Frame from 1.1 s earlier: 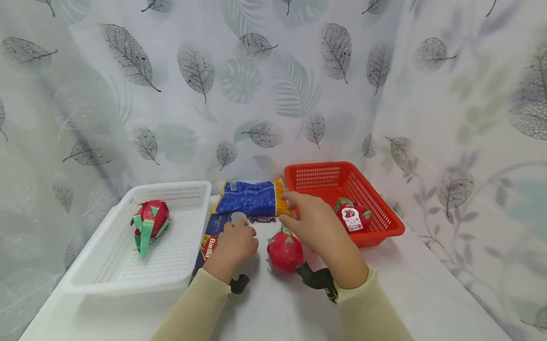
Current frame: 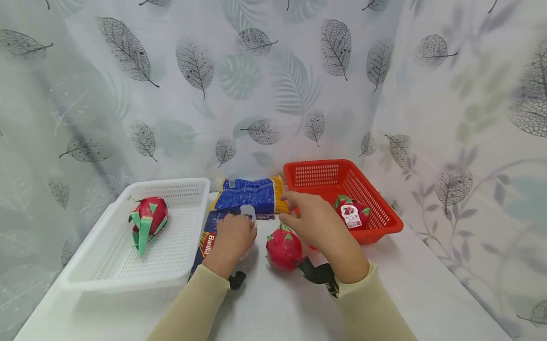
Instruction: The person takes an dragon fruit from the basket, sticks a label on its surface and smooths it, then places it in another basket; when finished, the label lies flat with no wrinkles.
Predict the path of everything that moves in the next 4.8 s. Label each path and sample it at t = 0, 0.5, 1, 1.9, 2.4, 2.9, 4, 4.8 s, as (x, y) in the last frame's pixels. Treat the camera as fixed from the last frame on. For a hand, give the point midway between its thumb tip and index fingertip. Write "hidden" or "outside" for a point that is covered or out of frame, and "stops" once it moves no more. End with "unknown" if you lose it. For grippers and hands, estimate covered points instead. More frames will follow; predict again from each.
small red dragon fruit: (285, 248) (285, 248) (285, 248) (285, 248) (285, 248) (285, 248) (274, 249) (274, 250)
roll of fruit labels: (248, 216) (248, 219) (259, 232) (262, 239) (255, 235) (247, 244) (248, 281) (248, 281)
white dragon fruit sticker: hidden (253, 201) (264, 200) (265, 201) (264, 202) (270, 199) (275, 206) (278, 244)
left hand: (257, 228) (251, 199) (261, 198) (256, 196) (236, 187) (236, 199) (276, 246) (276, 249)
right hand: (281, 209) (279, 209) (269, 198) (269, 204) (271, 203) (280, 195) (282, 207) (279, 239)

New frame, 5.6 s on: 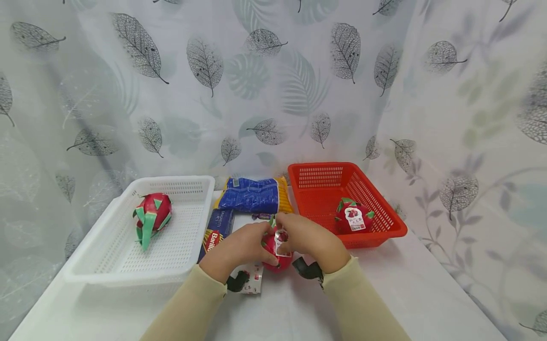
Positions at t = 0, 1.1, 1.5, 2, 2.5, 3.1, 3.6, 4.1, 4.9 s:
left hand: (279, 249) (278, 250) (279, 249) (278, 250) (277, 247) (273, 231) (267, 226) (265, 225) (263, 221)
right hand: (278, 242) (281, 237) (277, 246) (281, 249) (282, 246) (272, 238) (264, 251) (263, 255) (264, 256)

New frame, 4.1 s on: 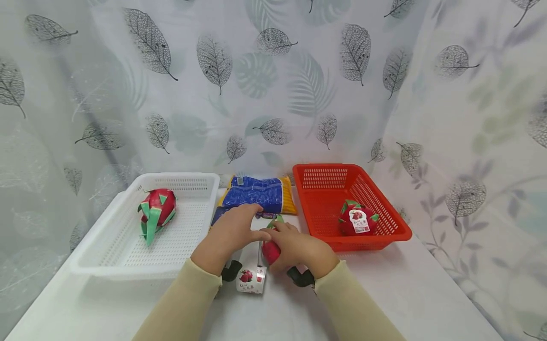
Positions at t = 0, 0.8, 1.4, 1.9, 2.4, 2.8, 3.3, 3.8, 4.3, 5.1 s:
small red dragon fruit: (277, 249) (276, 249) (277, 230) (303, 200) (332, 192) (329, 191) (326, 195) (322, 199) (318, 199) (322, 197)
left hand: (269, 224) (268, 221) (268, 205) (284, 204) (322, 226) stops
right hand: (267, 254) (268, 255) (272, 235) (299, 205) (328, 199) (323, 195) (318, 193) (315, 191) (310, 195) (311, 193)

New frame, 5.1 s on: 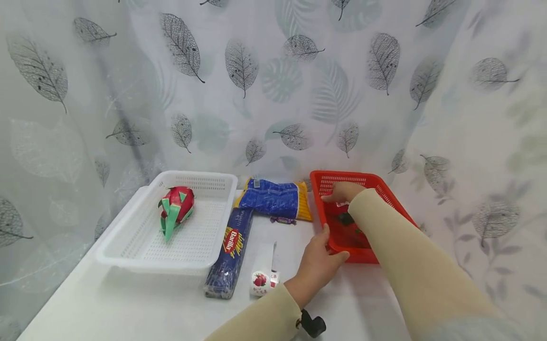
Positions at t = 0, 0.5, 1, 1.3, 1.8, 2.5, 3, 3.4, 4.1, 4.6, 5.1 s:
large dragon fruit with long green leaves: (176, 206) (176, 206) (176, 206) (176, 206) (176, 206) (176, 206) (176, 206) (176, 206) (173, 207) (174, 209) (183, 215)
left hand: (340, 237) (340, 237) (343, 236) (317, 234) (200, 223) (118, 230) (121, 232) (121, 232) (125, 234) stops
right hand: (328, 201) (320, 197) (340, 239) (351, 239) (344, 247) (341, 256) (290, 259) (225, 243) (173, 201) (181, 204) (187, 209)

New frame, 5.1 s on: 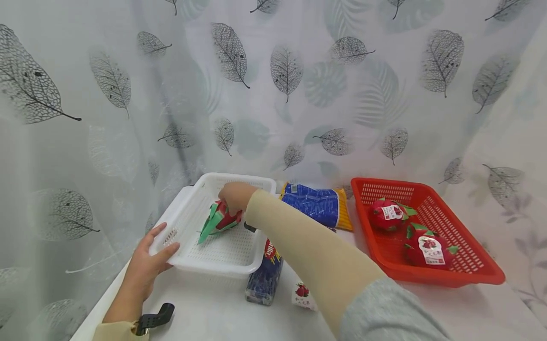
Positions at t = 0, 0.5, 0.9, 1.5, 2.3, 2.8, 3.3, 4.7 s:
large dragon fruit with long green leaves: (224, 217) (231, 227) (231, 229) (229, 210) (318, 220) (334, 251) (336, 263) (355, 265)
right hand: (229, 211) (229, 221) (229, 225) (227, 207) (323, 208) (337, 236) (335, 252) (371, 198)

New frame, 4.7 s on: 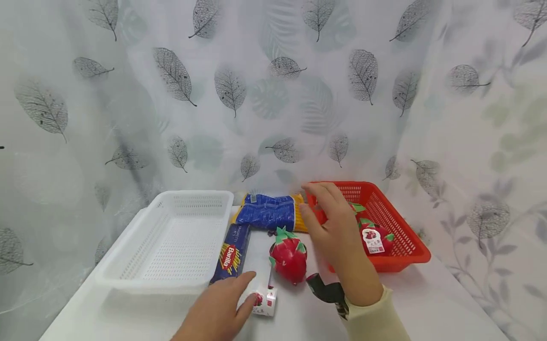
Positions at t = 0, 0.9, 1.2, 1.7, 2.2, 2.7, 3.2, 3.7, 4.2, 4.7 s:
roll of fruit labels: hidden (267, 235) (279, 244) (275, 240) (274, 249) (273, 255) (276, 253) (268, 240) (252, 245) (257, 281)
white dragon fruit sticker: hidden (269, 232) (279, 228) (280, 227) (281, 228) (279, 232) (276, 230) (272, 223) (288, 213) (299, 210)
right hand: (301, 197) (307, 211) (287, 223) (282, 222) (279, 224) (278, 225) (279, 224) (281, 231) (298, 220) (311, 211)

